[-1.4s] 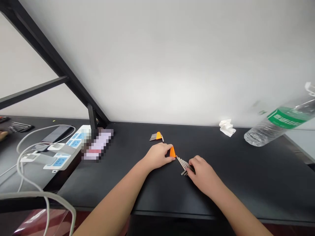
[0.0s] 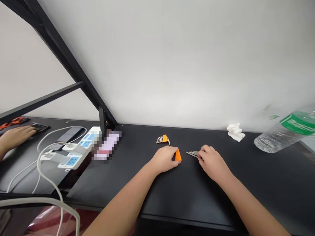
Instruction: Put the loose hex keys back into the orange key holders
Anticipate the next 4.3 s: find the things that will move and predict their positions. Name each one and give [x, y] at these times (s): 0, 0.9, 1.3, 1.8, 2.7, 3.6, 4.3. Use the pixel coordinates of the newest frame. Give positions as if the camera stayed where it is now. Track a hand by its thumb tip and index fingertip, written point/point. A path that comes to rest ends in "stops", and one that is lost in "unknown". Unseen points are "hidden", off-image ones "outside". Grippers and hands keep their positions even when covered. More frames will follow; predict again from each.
large silver hex key: [187, 166] [188, 162] [189, 161] [187, 164] [183, 160] [183, 162] [185, 165]
left hand: [180, 162]/[176, 158] [181, 163]/[178, 158] [181, 162]/[178, 158] [183, 166]/[182, 161] [182, 162]/[178, 158] [182, 163]/[180, 157] [183, 166]/[181, 160]
right hand: [201, 157]/[200, 160] [196, 162]/[194, 166] [198, 161]/[197, 167] [192, 164]/[190, 168] [197, 162]/[196, 165] [197, 160]/[192, 163] [193, 163]/[188, 167]

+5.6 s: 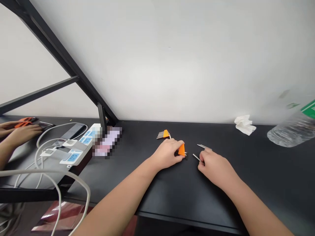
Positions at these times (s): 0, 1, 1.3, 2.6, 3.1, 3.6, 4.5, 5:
silver hex key: [196, 157] [192, 153] [191, 154] [186, 150] [187, 149] [186, 149] hidden hidden
left hand: [183, 156]/[184, 149] [187, 159]/[188, 148] [187, 159]/[188, 147] [184, 155]/[186, 143] [185, 155]/[186, 143] [183, 155]/[186, 143] [185, 156]/[190, 148] [186, 158]/[189, 148]
right hand: [204, 160]/[205, 165] [201, 156]/[195, 157] [202, 156]/[196, 158] unknown

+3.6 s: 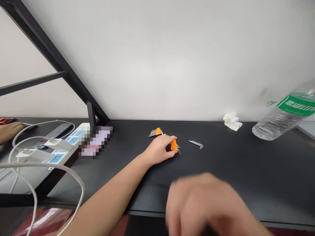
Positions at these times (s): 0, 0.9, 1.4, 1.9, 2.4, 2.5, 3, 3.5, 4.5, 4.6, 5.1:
orange hex key holder: [174, 145] [177, 147] [176, 147] [176, 147] [177, 149] [177, 149] [178, 152] [181, 155] [178, 150] stops
silver hex key: hidden [184, 145] [183, 145] [184, 146] [185, 147] [185, 147] [185, 148] [185, 152] hidden hidden hidden
thin silver hex key: hidden hidden hidden hidden hidden hidden hidden hidden [194, 145] [194, 145] [185, 148]
left hand: [175, 151]/[178, 139] [177, 152]/[181, 144] [177, 154]/[181, 144] [178, 154]/[180, 145] [179, 156]/[182, 147] [179, 157]/[182, 147] [180, 158]/[182, 147] [181, 160]/[182, 155] [178, 157]/[182, 142] stops

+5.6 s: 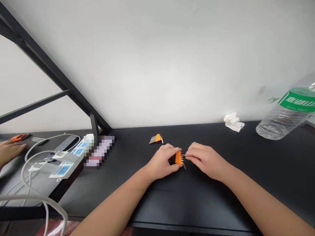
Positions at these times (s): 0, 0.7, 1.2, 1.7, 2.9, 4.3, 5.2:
orange hex key holder: [178, 158] [181, 161] [180, 157] [178, 155] [184, 166] [179, 157] [183, 164]
thin silver hex key: hidden [199, 146] [198, 148] [197, 151] [186, 160] hidden hidden
small silver hex key: hidden [199, 144] [199, 144] [199, 144] [199, 144] [185, 151] [186, 157]
left hand: [181, 165]/[183, 151] [186, 170]/[189, 153] [183, 164]/[186, 148] [180, 162]/[181, 146] [188, 175]/[191, 158] [180, 163]/[181, 149] [186, 171]/[187, 158]
right hand: [189, 156]/[188, 161] [183, 156]/[188, 168] [188, 149]/[195, 158] [205, 155]/[205, 158] [182, 156]/[188, 155] [192, 151]/[190, 156] [186, 156]/[187, 157]

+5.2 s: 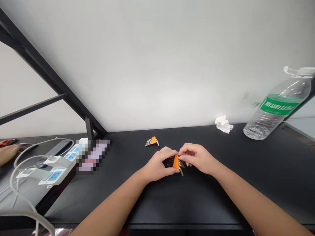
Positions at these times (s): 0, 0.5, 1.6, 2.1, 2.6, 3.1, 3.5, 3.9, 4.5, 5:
orange hex key holder: [176, 163] [172, 157] [185, 139] stops
orange hex key holder: [154, 140] [154, 140] [153, 141] [162, 149] [173, 155] [170, 155] [169, 153] [169, 153] [166, 152] [166, 152]
bunch of silver hex keys: [149, 142] [149, 142] hidden [165, 150] [177, 156] [176, 155] [177, 151] [178, 150] [193, 156] [195, 155]
left hand: [180, 172]/[181, 158] [175, 164]/[175, 152] [153, 146]/[153, 135] [165, 154]/[163, 145] [176, 162]/[175, 150] [173, 162]/[174, 152] [174, 160]/[172, 153] [173, 160]/[170, 156] [170, 158]/[169, 152] [169, 158]/[169, 151]
right hand: [180, 156]/[180, 158] [178, 159]/[176, 154] [190, 145]/[189, 138] [177, 157]/[175, 150] [175, 155]/[178, 160] [178, 151]/[179, 159] [180, 147]/[184, 155] [182, 145]/[186, 150] [189, 146]/[194, 153] [201, 149]/[202, 151]

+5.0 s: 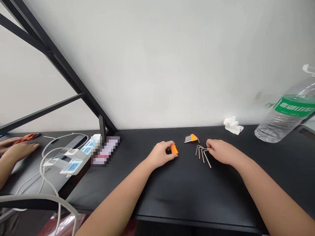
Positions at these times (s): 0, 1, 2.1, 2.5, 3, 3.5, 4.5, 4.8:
bunch of silver hex keys: [203, 154] [191, 158] stops
small silver hex key: hidden hidden [192, 144] [195, 152] [194, 152] [195, 150] [199, 147] [196, 150]
right hand: [209, 148]/[210, 151] [201, 159]/[199, 158] [196, 142]/[200, 148] [199, 151]/[203, 156] [201, 151]/[196, 152] [202, 151]/[202, 156] [208, 150]/[205, 153] [202, 148]/[199, 153]

